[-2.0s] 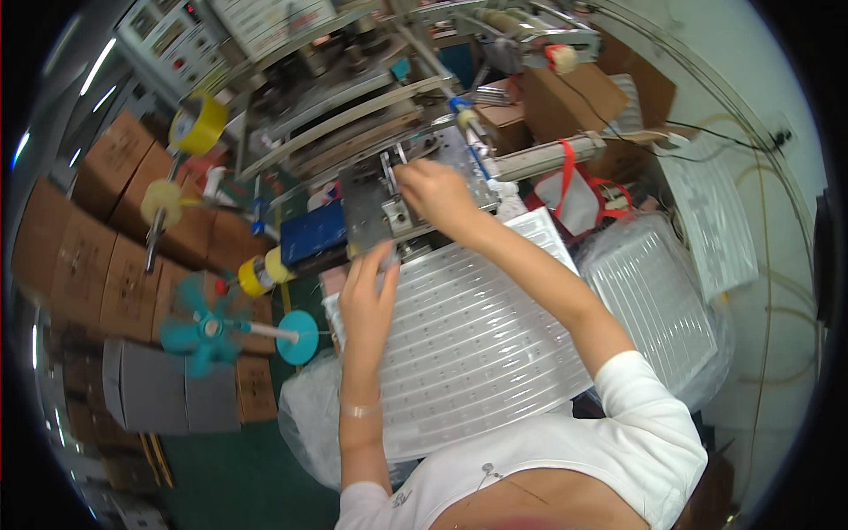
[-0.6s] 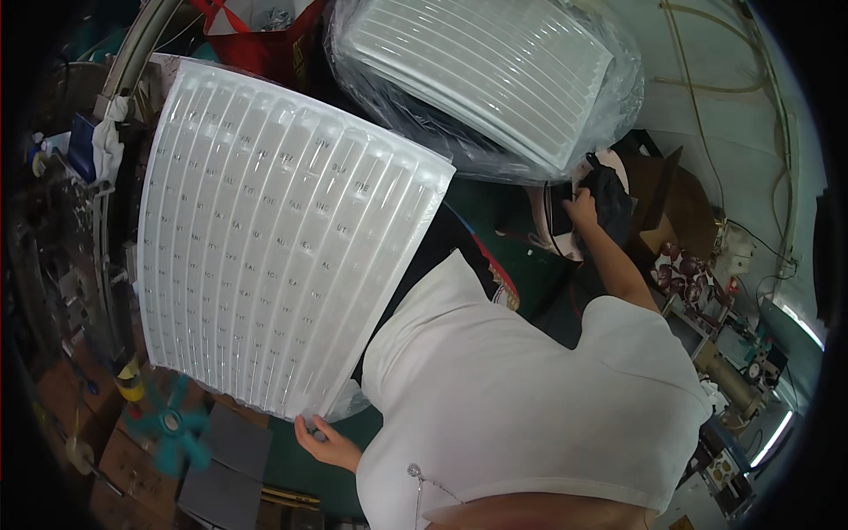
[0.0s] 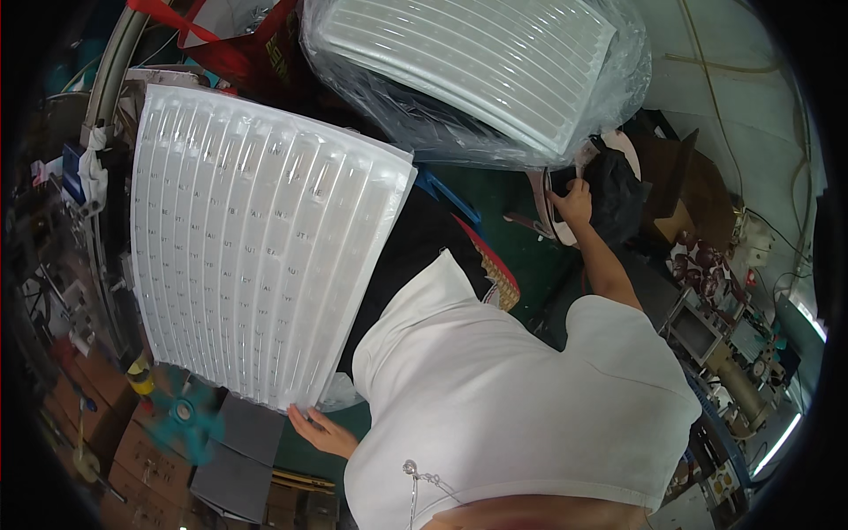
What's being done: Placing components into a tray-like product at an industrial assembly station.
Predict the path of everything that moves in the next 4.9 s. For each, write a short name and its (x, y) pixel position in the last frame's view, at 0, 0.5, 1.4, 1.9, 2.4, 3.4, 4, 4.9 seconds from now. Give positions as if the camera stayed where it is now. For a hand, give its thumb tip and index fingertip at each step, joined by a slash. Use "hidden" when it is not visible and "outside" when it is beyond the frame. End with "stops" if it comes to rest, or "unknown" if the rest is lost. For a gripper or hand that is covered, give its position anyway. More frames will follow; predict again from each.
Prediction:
left hand: (308, 412)/(291, 406) (300, 422)/(282, 425) (298, 422)/(288, 416) (298, 418)/(287, 412) (303, 414)/(294, 406) (301, 405)/(292, 398) stops
right hand: (548, 194)/(569, 185) (567, 195)/(582, 184) (547, 191)/(571, 168) (554, 207)/(565, 183) (560, 215)/(563, 202) (572, 213)/(575, 203) (588, 192)/(588, 185) (581, 204)/(584, 200)

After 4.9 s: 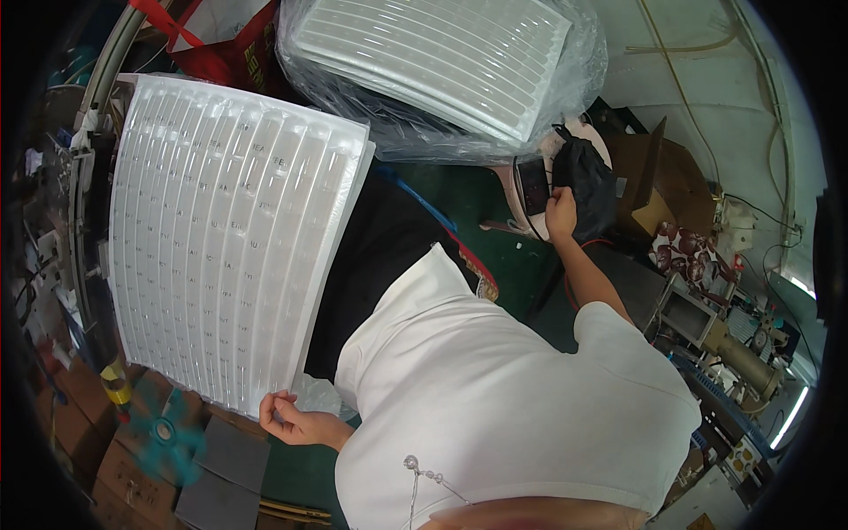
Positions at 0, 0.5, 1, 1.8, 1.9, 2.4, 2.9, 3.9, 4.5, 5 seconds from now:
small clear plastic tube: hidden hidden hidden hidden hidden hidden hidden (261, 373) (105, 308) (24, 240)
right hand: (553, 198)/(556, 194) (546, 211)/(544, 202) (541, 209)/(539, 200) (543, 209)/(543, 201) (544, 208)/(544, 200) (543, 210)/(543, 202) (543, 212)/(542, 203) (275, 362)/(254, 379) (129, 306)/(115, 307) (40, 223)/(26, 222)

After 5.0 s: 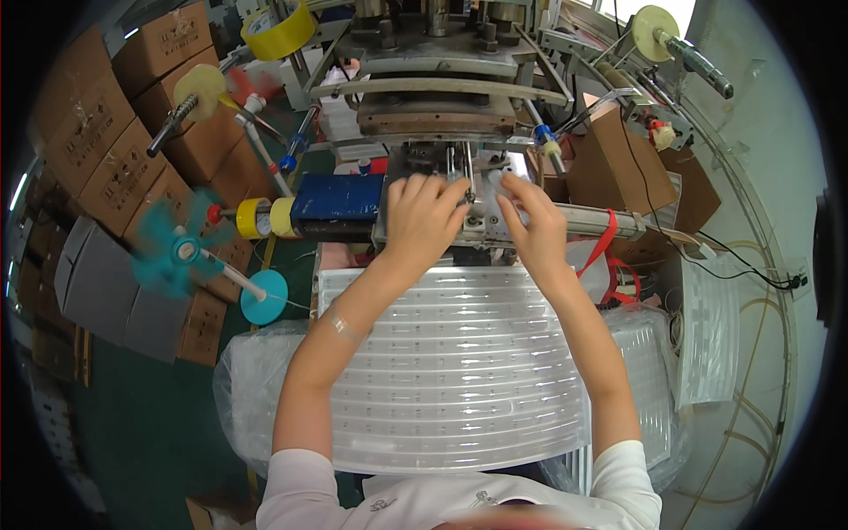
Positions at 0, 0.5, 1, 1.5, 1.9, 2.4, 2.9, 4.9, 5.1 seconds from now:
small clear plastic tube: (454, 180) (246, 411) (335, 451) hidden hidden hidden hidden hidden hidden
small clear plastic tube: (501, 182) (462, 203) (454, 198) (447, 193) (441, 188) stops
small clear plastic tube: hidden hidden hidden (405, 409) (474, 314) (473, 348) (446, 347) (422, 415) (477, 325)
left hand: (465, 211)/(465, 190) (259, 402)/(259, 399) (339, 446)/(341, 435) (319, 413)/(321, 397) (412, 283)/(414, 261) (455, 266)/(457, 246) (358, 452)/(358, 442) (337, 401)/(338, 389) (364, 367)/(367, 350)
right hand: (502, 200)/(506, 179) (484, 187)/(497, 157) (425, 436)/(399, 430) (414, 418)/(401, 403) (476, 323)/(477, 303) (480, 359)/(466, 340) (462, 352)/(437, 340) (444, 419)/(428, 411) (472, 335)/(472, 322)

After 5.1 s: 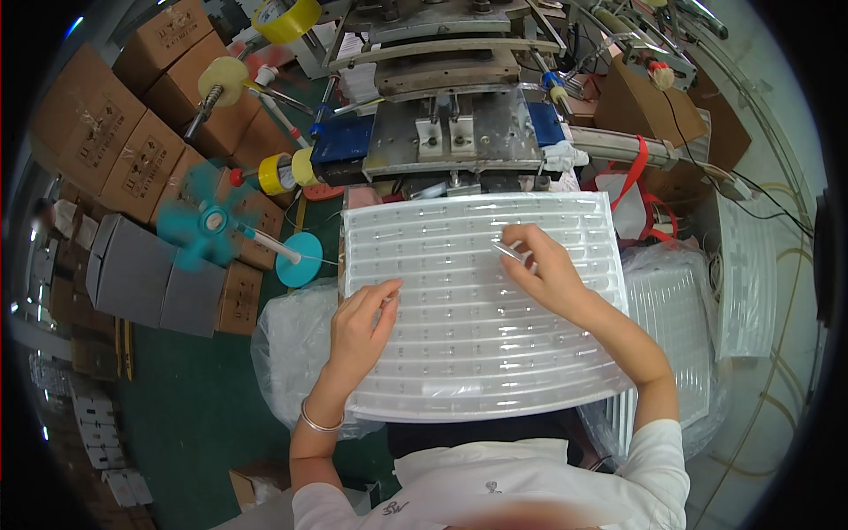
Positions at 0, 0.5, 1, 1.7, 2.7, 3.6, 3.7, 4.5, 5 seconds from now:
small clear plastic tube: (444, 106) (442, 93) (415, 300) (432, 389) hidden hidden hidden hidden hidden
small clear plastic tube: (509, 250) (529, 134) hidden hidden (451, 95) hidden hidden hidden (361, 316)
small clear plastic tube: hidden hidden hidden hidden (528, 299) (502, 101) (506, 102) hidden hidden
left hand: (392, 303)/(394, 283) (460, 111)/(449, 96) (446, 307)/(436, 281) (441, 399)/(446, 363) (473, 103)/(457, 87) (349, 351)/(349, 342) (349, 350)/(349, 342) (333, 332)/(333, 325) (377, 315)/(372, 306)
right hand: (505, 261)/(504, 247) (522, 146)/(526, 125) (489, 97)/(486, 80) (543, 322)/(529, 308) (518, 305)/(510, 281) (501, 107)/(508, 81) (503, 109)/(510, 82) (510, 251)/(501, 218) (527, 378)/(518, 372)

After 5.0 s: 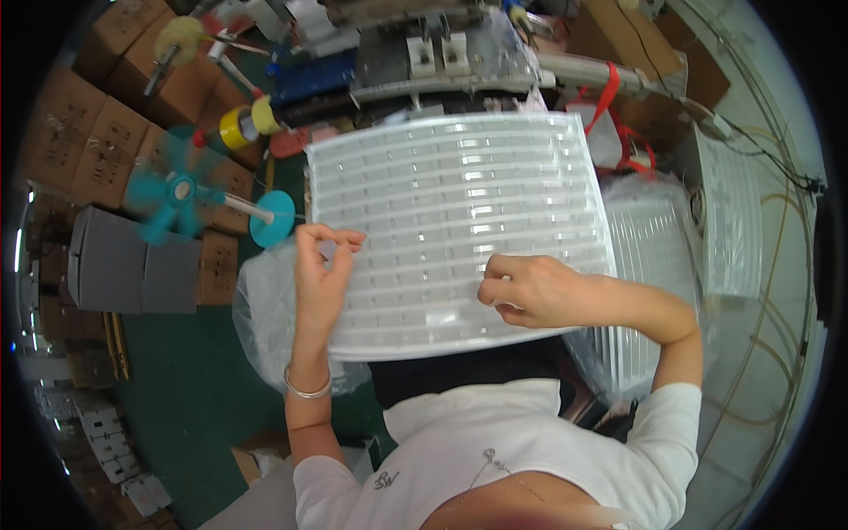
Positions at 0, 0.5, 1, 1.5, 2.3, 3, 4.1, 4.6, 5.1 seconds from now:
small clear plastic tube: hidden (378, 40) (417, 31) (394, 212) (487, 308) hidden hidden hidden hidden
small clear plastic tube: hidden (519, 121) (448, 19) (472, 34) (429, 23) (392, 17) (395, 181) (386, 335) (477, 365)
small clear plastic tube: hidden hidden hidden hidden (523, 298) (528, 90) (474, 28) hidden hidden
left hand: (344, 245)/(338, 236) (382, 183)/(381, 157) (431, 60)/(421, 46) (396, 229)/(391, 200) (470, 323)/(484, 312) (466, 335)/(490, 319) (413, 200)/(403, 174) (393, 336)/(406, 315) (472, 367)/(500, 354)
right hand: (509, 303)/(499, 296) (515, 137)/(506, 115) (457, 38)/(458, 18) (470, 45)/(477, 22) (542, 306)/(529, 301) (532, 110)/(526, 85) (467, 41)/(474, 14) (677, 285)/(683, 276) (581, 423)/(602, 419)

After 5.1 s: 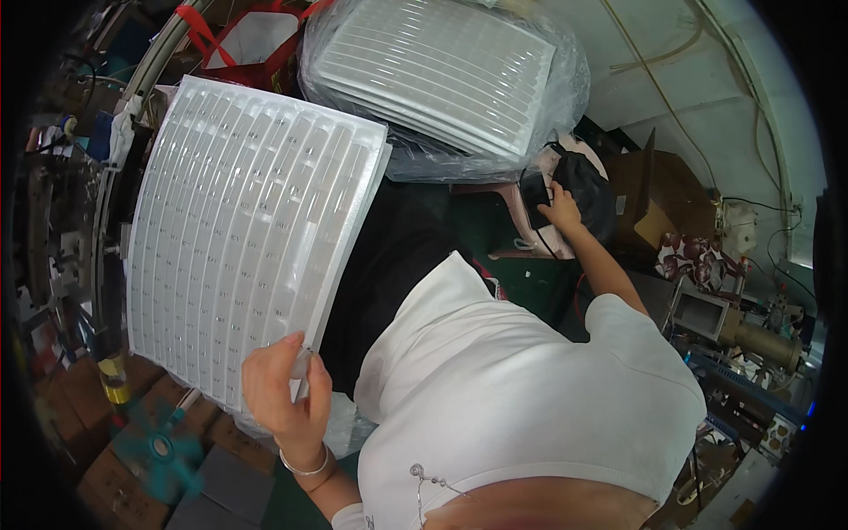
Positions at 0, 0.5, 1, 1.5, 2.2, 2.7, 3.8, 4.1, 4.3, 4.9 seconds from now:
small clear plastic tube: (301, 362) (329, 345) (337, 337) (363, 333) (387, 333) (406, 326) (414, 320) stops
left hand: (309, 360)/(294, 339) (338, 345)/(324, 324) (346, 338)/(333, 315) (370, 335)/(359, 311) (396, 333)/(383, 309) (415, 325)/(407, 304) (422, 323)/(416, 302) stops
right hand: (538, 208)/(550, 184) (520, 204)/(541, 184) (545, 201)/(557, 192) (547, 225)/(543, 204) (546, 222)/(540, 204) (547, 225)/(544, 212) (547, 223)/(543, 203) (548, 225)/(544, 209) stops

